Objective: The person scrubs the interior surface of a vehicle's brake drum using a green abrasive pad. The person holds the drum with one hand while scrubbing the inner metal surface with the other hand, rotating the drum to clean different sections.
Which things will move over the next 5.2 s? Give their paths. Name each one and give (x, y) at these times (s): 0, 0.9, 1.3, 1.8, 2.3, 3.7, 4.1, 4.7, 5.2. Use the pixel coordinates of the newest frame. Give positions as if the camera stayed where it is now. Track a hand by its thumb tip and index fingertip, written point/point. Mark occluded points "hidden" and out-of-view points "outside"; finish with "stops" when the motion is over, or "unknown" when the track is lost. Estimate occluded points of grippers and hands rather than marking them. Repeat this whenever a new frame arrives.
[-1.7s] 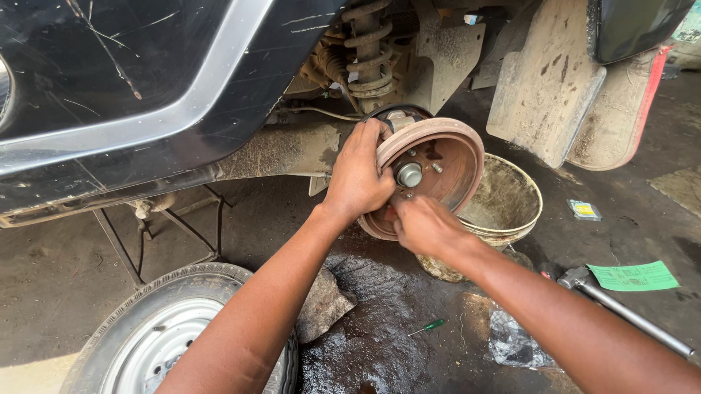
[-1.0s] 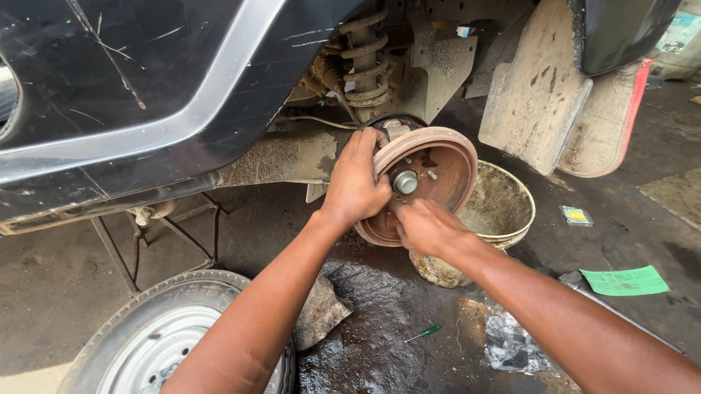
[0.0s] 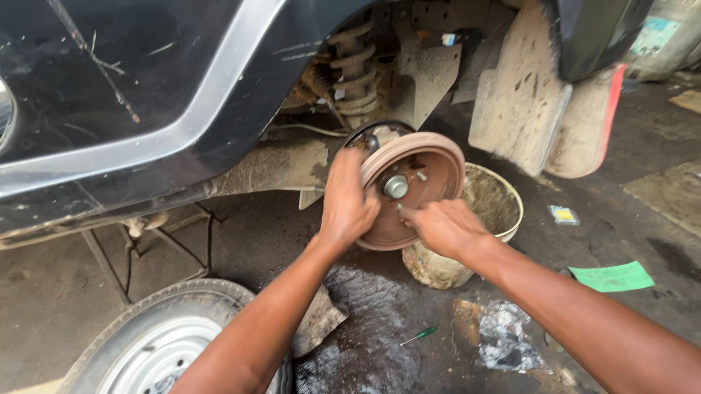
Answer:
green and red abrasive pad: hidden (442, 205) (442, 205) (401, 237) (439, 209) (421, 227) (404, 235) (402, 239) (411, 233)
left hand: (365, 188)/(361, 159) (380, 176)/(366, 143) (373, 185)/(366, 152) (373, 187)/(370, 153) (372, 186)/(367, 152) (372, 187)/(369, 149) (368, 185)/(363, 151) (372, 190)/(366, 157) (369, 255)/(341, 220)
right hand: (424, 225)/(403, 215) (436, 251)/(420, 214) (437, 249)/(418, 209) (392, 298)/(389, 237) (441, 256)/(415, 215) (447, 278)/(414, 224) (422, 294)/(390, 229) (417, 295)/(393, 232) (422, 285)/(397, 222)

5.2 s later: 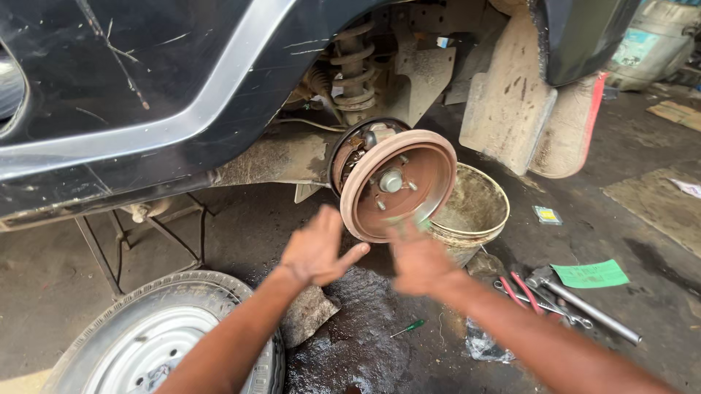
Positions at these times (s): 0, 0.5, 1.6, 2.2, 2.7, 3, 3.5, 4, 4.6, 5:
green and red abrasive pad: (405, 227) hidden hidden (423, 206) (428, 228) (434, 224) (437, 214) (387, 226) (382, 230) (374, 222)
left hand: (365, 247)/(337, 213) (365, 192)/(355, 155) (358, 201)/(344, 173) (369, 177)/(346, 143) (413, 242)/(414, 210) (412, 220)/(408, 218) (396, 185)/(403, 174) (397, 160)/(359, 128) (391, 161)/(359, 145) (390, 161)/(359, 149)
right hand: (415, 276)/(392, 215) (392, 273)/(379, 220) (377, 282)/(379, 231) (430, 196)/(423, 194) (427, 231)/(419, 222) (433, 224)/(429, 210) (431, 220)/(424, 211) (396, 231)/(382, 217) (393, 232)/(381, 220) (382, 228)/(374, 218)

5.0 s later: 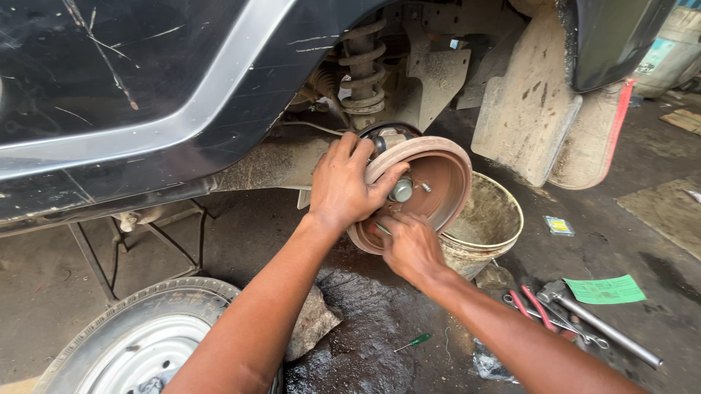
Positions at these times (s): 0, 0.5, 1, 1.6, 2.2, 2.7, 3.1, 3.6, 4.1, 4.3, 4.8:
green and red abrasive pad: (383, 229) (388, 236) (383, 238) (384, 229) (383, 233) (388, 231) (375, 232) (382, 236) (384, 234) (395, 240) (383, 250)
left hand: (406, 168)/(373, 154) (404, 169)/(373, 154) (377, 198)/(355, 200) (382, 186)/(368, 153) (376, 188)/(366, 152) (375, 190)/(362, 153) (374, 190)/(363, 155) (376, 192)/(363, 157) (369, 209)/(350, 186) (370, 219)/(335, 196) (370, 197)/(360, 161)
right hand: (392, 236)/(384, 225) (396, 237)/(379, 228) (396, 243)/(381, 228) (394, 235)/(381, 224) (408, 240)/(382, 225) (392, 235)/(381, 225) (386, 245)/(374, 229) (390, 242)/(374, 230) (402, 239)/(380, 226) (415, 244)/(389, 223) (408, 269)/(385, 241)

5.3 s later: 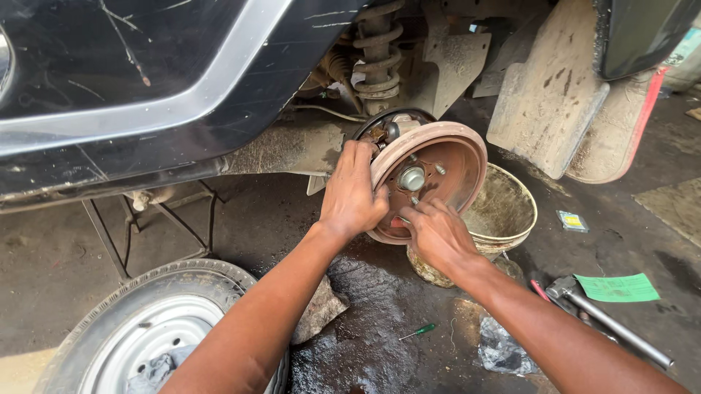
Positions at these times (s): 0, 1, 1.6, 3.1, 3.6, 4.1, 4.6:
rusty brake drum: (426, 182) (426, 182) (439, 196) (469, 191) stops
green and red abrasive pad: (399, 221) (402, 219) (428, 214) (404, 330) (389, 327) hidden hidden
small green screwdriver: (421, 331) (421, 331) (421, 331) (412, 325) (437, 286) (496, 251) (507, 231)
left hand: (381, 190)/(371, 152) (381, 191)/(371, 154) (396, 201)/(384, 167) (410, 322)/(397, 318) (406, 316)/(400, 314) (467, 240)/(464, 235) (472, 221)/(462, 223)
right hand: (409, 225)/(400, 217) (402, 225)/(393, 215) (439, 229)/(425, 212) (430, 326)/(426, 323) (448, 293)/(447, 284) (489, 252)/(485, 249) (500, 235)/(492, 228)

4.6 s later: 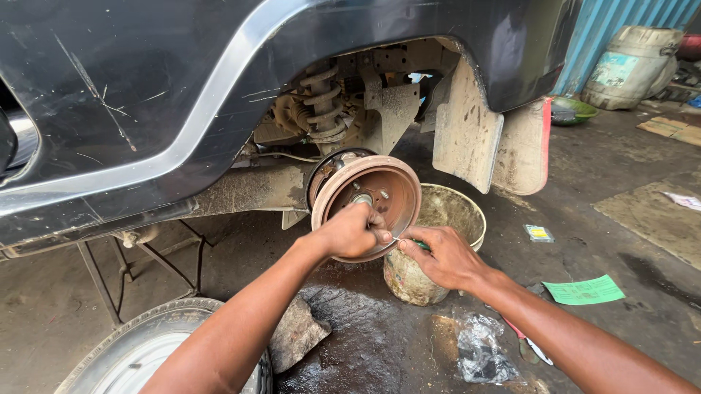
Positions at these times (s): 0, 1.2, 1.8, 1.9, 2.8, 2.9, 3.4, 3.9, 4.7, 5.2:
rusty brake drum: (366, 208) (358, 212) (353, 213) (352, 210) (355, 207) (346, 210) (349, 209) (354, 205) (351, 208) (349, 208)
left hand: (383, 237)/(378, 239) (330, 205)/(322, 171) (326, 206)/(321, 175) (324, 207)/(320, 178) (331, 209)/(308, 202) (338, 199)/(314, 177) (322, 207)/(318, 179) (325, 219)/(311, 200) (324, 207)/(318, 183) (320, 212)/(314, 183)
right hand: (402, 244)/(402, 241) (385, 246)/(390, 251) (355, 257)/(356, 260) (373, 250)/(372, 251) (357, 249)/(349, 244) (356, 258)/(345, 245) (360, 253)/(355, 251) (364, 247)/(359, 234) (354, 250)/(352, 247) (357, 247)/(354, 244)

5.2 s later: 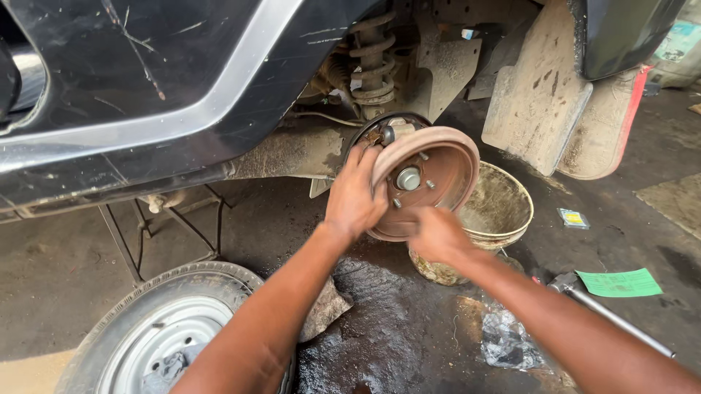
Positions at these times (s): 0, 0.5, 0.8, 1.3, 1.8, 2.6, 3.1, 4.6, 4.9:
small green screwdriver: hidden hidden hidden (413, 229) (391, 224) (421, 227) (396, 225) hidden hidden
left hand: (381, 183)/(379, 148) (374, 191)/(367, 161) (373, 191)/(369, 162) (375, 190)/(370, 164) (408, 166)/(387, 149) (414, 160)/(386, 155) (405, 165)/(383, 161) (375, 195)/(370, 182) (385, 178)/(369, 181)
right hand: (412, 224)/(406, 220) (392, 217)/(392, 214) (386, 217)/(386, 218) (397, 222)/(394, 220) (385, 221)/(382, 217) (409, 225)/(406, 221) (391, 221)/(387, 215) stops

